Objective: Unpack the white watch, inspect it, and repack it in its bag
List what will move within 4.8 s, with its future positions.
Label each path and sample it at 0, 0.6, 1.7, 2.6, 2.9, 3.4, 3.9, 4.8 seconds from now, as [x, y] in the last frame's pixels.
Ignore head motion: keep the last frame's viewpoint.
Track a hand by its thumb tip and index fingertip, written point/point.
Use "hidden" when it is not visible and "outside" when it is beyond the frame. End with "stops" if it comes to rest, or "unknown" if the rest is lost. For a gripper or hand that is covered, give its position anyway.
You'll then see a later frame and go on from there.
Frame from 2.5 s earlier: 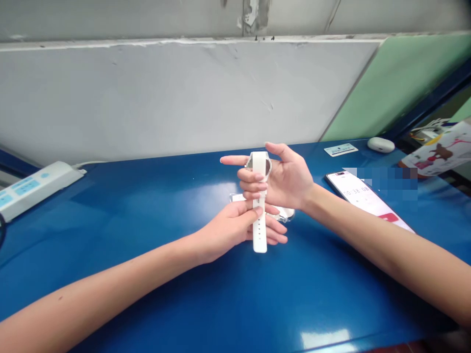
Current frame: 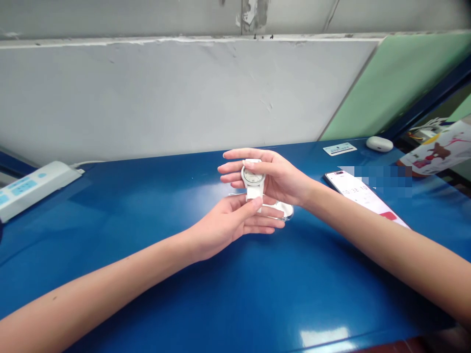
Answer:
white wristwatch: [253, 179] [252, 180] [256, 193] [275, 192] [268, 192] [261, 194] stops
clear plastic bag with white card: [266, 206] [266, 206] [263, 212] [260, 201] [258, 202] stops
left hand: [268, 198]/[278, 205] [271, 196]/[278, 205] [247, 199]/[259, 187] [256, 211]/[257, 190] [255, 212]/[257, 192] [256, 213]/[257, 192] [256, 213]/[257, 194] [256, 216]/[255, 191]
right hand: [243, 167]/[228, 157] [245, 145]/[230, 163] [269, 191]/[261, 188] [282, 193]/[275, 189] [279, 194]/[278, 190] [288, 190]/[280, 190] [277, 213]/[264, 186] [275, 208]/[266, 197]

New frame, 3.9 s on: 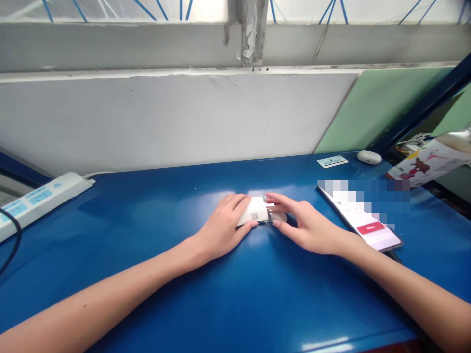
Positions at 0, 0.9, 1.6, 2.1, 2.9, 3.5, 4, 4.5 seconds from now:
white wristwatch: [257, 204] [257, 205] hidden hidden hidden [263, 208] [275, 194] [266, 209]
clear plastic bag with white card: [256, 211] [255, 212] [256, 213] [254, 212] [255, 212] [260, 215] [270, 198] [267, 215]
left hand: [255, 221]/[257, 204] [255, 225]/[255, 200] [254, 225]/[254, 202] [255, 225]/[254, 202] [256, 226]/[254, 202] [256, 226]/[263, 202] [252, 221]/[258, 197] [258, 239]/[259, 190]
right hand: [275, 222]/[262, 196] [273, 217]/[264, 207] [272, 216]/[261, 206] [270, 223]/[260, 212] [266, 221]/[258, 212] [277, 206]/[264, 201] [292, 185]/[287, 187] [277, 193]/[270, 191]

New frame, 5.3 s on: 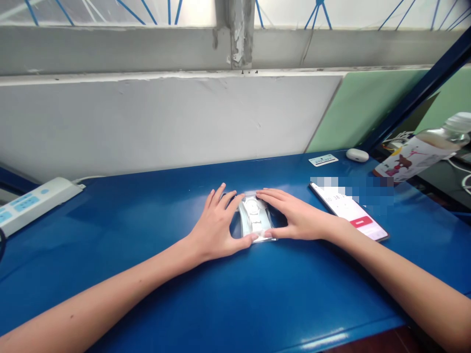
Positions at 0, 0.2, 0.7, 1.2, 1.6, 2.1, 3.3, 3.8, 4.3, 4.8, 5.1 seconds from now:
left hand: [255, 238]/[245, 196] [257, 243]/[244, 195] [254, 246]/[246, 198] [254, 245]/[246, 198] [254, 244]/[245, 196] [254, 244]/[246, 198] [247, 229]/[242, 198] [248, 229]/[240, 197] [247, 227]/[238, 197] [245, 228]/[238, 196] [245, 222]/[239, 197]
right hand: [266, 236]/[256, 196] [267, 237]/[256, 195] [271, 242]/[260, 192] [271, 241]/[255, 194] [270, 239]/[260, 193] [271, 239]/[259, 190] [270, 213]/[260, 202] [269, 223]/[259, 193] [270, 221]/[261, 192] [269, 220]/[261, 192] [272, 227]/[261, 192]

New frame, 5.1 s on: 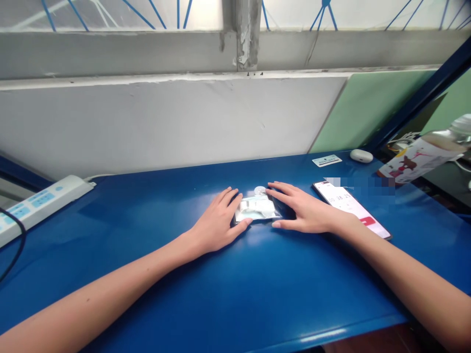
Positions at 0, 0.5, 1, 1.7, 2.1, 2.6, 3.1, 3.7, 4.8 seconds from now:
right hand: [275, 225]/[265, 191] [278, 198]/[272, 195] [276, 202]/[266, 191] [276, 224]/[267, 191] [277, 223]/[268, 190] [274, 223]/[268, 191] [274, 223]/[267, 191] [273, 221]/[266, 189] [277, 207]/[259, 195]

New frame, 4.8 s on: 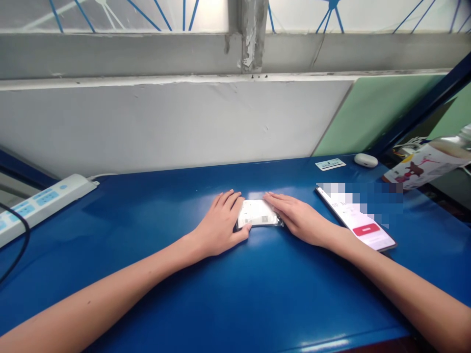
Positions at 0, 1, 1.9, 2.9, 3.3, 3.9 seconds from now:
white wristwatch: [258, 207] [256, 207] [266, 208] [277, 207] [276, 207] [289, 172]
right hand: [280, 212]/[262, 199] [275, 215]/[264, 204] [282, 213]/[275, 209] [282, 215]/[282, 205] [275, 216]/[269, 207] [306, 173]/[300, 165]

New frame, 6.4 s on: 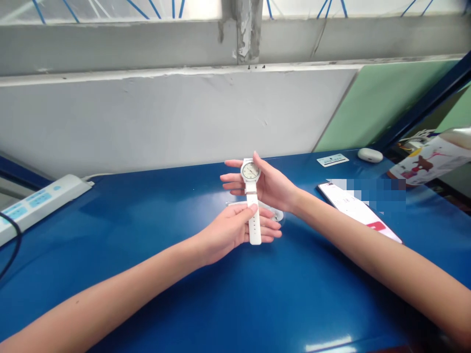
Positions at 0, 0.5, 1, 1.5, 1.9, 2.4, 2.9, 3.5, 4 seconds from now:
white wristwatch: [252, 191] [248, 189] [252, 193] [252, 192] [250, 192] [252, 196] [250, 192] [264, 167] [246, 178]
left hand: [263, 203]/[273, 219] [260, 201]/[267, 212] [260, 204]/[272, 207] [263, 208]/[271, 212] [262, 204]/[272, 215] [265, 211]/[276, 220] [262, 208]/[269, 216] [255, 194]/[263, 195] [255, 196]/[259, 193]
right hand: [251, 153]/[226, 164] [250, 162]/[228, 169] [245, 158]/[244, 173] [243, 167]/[229, 170] [239, 174]/[226, 171] [241, 173]/[226, 175] [244, 168]/[226, 174] [274, 146]/[256, 146] [242, 164]/[236, 170]

